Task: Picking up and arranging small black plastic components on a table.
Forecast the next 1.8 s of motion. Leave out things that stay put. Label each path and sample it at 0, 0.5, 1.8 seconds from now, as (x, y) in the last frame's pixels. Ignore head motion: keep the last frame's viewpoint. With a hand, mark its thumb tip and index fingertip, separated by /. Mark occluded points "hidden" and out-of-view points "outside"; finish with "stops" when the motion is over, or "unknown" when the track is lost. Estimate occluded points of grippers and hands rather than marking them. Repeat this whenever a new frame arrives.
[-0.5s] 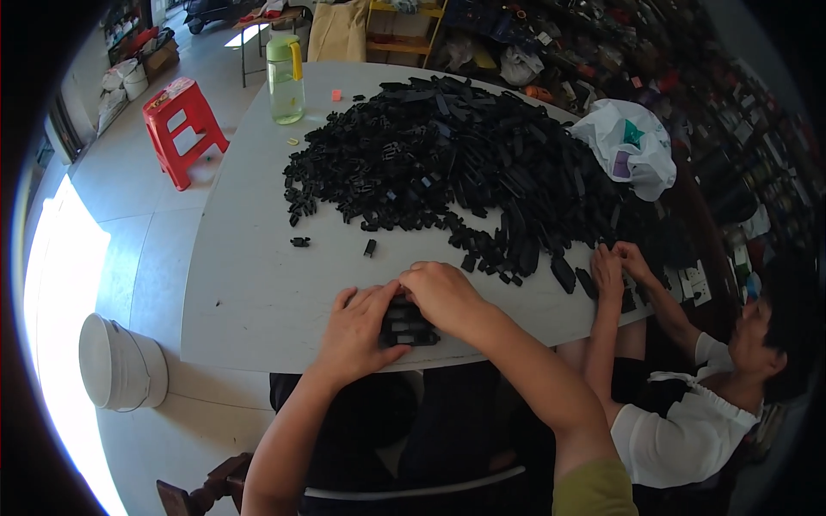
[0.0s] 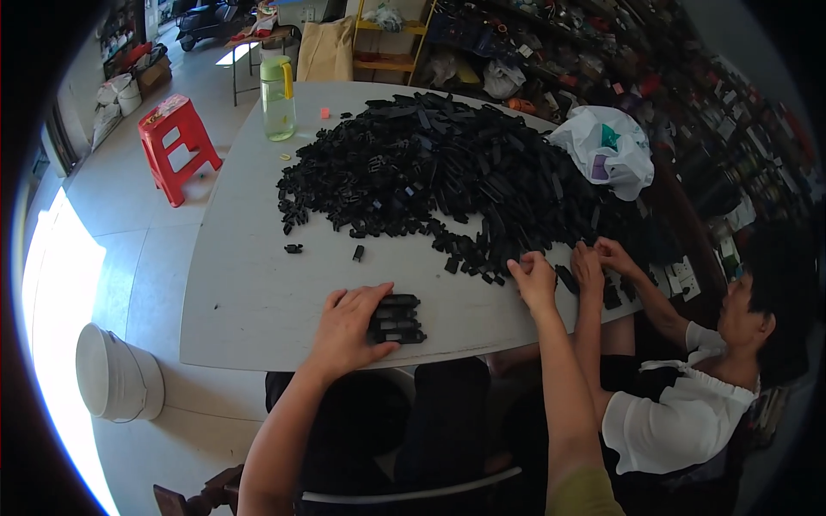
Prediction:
long black plastic shell: hidden (446, 264) (398, 289)
small black plastic clip: (452, 264) hidden (430, 274)
right hand: (508, 261)/(520, 262) (456, 280)/(458, 255) (446, 275)/(436, 266)

